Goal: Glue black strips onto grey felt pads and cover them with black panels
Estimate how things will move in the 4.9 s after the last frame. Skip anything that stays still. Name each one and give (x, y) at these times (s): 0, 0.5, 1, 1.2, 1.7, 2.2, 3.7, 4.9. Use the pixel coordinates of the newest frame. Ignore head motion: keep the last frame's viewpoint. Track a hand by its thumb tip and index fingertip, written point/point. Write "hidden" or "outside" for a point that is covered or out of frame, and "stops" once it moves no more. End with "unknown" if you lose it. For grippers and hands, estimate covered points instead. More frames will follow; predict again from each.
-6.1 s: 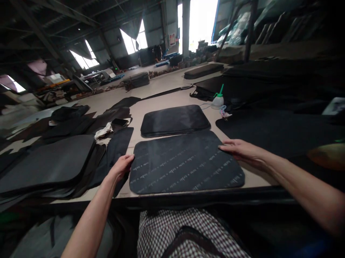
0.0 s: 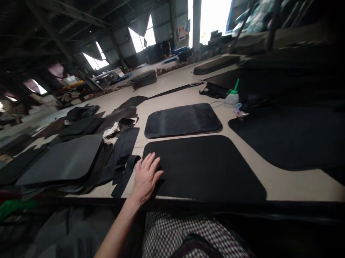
amber glue bottle with green nozzle: hidden hidden hidden (250, 156) (157, 169) (150, 167) (259, 136) (234, 195)
left hand: (159, 172)/(158, 159) (123, 145)/(123, 143) (110, 146)/(113, 139) (140, 163)/(145, 157) (185, 196)/(179, 172) (183, 196)/(178, 172) (183, 191)/(184, 173) (165, 182)/(169, 165)

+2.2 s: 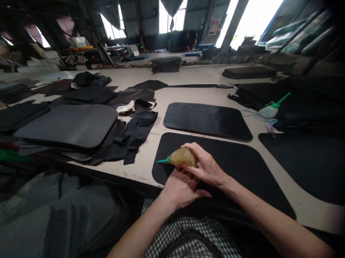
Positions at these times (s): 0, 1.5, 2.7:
amber glue bottle with green nozzle: (182, 158) (313, 159) (278, 213)
left hand: (212, 197)/(205, 171) (208, 191)/(212, 174) (203, 179)/(203, 161)
right hand: (182, 164)/(181, 149) (314, 162)/(330, 152) (292, 224)/(284, 202)

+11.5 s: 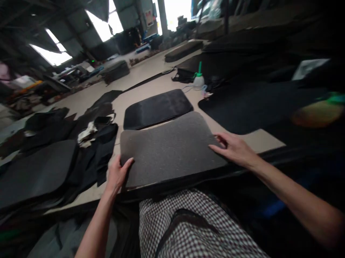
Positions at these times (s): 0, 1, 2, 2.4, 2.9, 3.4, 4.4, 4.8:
amber glue bottle with green nozzle: (318, 113) (318, 113) (318, 113) (318, 113) (314, 111) (312, 111) (146, 144) (136, 157)
left hand: (130, 159)/(126, 156) (129, 161)/(123, 165) (139, 163)/(137, 150) (149, 157)/(146, 144) (148, 157)/(145, 144) (147, 158)/(145, 145) (155, 162)/(151, 149) (157, 165)/(153, 155)
right hand: (210, 145)/(210, 136) (209, 148)/(213, 136) (203, 136)/(197, 131) (177, 140)/(177, 127) (300, 121)/(322, 116) (294, 117)/(330, 104) (140, 147)/(143, 138) (130, 165)/(129, 151)

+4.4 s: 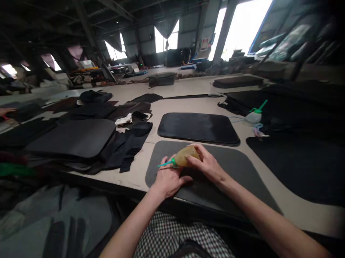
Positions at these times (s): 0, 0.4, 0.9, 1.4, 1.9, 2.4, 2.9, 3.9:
amber glue bottle with green nozzle: (187, 156) (170, 164) (170, 155) (176, 140) (203, 142) (276, 153) (258, 167) (220, 187)
left hand: (192, 179)/(188, 163) (190, 183)/(184, 169) (191, 181)/(185, 163) (191, 181)/(186, 163) (192, 181)/(188, 164) (191, 181)/(190, 165) (161, 160)/(160, 152) (149, 170)/(149, 162)
right hand: (188, 157)/(188, 149) (170, 169)/(171, 155) (169, 159)/(170, 148) (172, 141)/(178, 134) (200, 141)/(206, 136) (272, 151)/(283, 147) (259, 163)/(253, 158) (215, 186)/(219, 176)

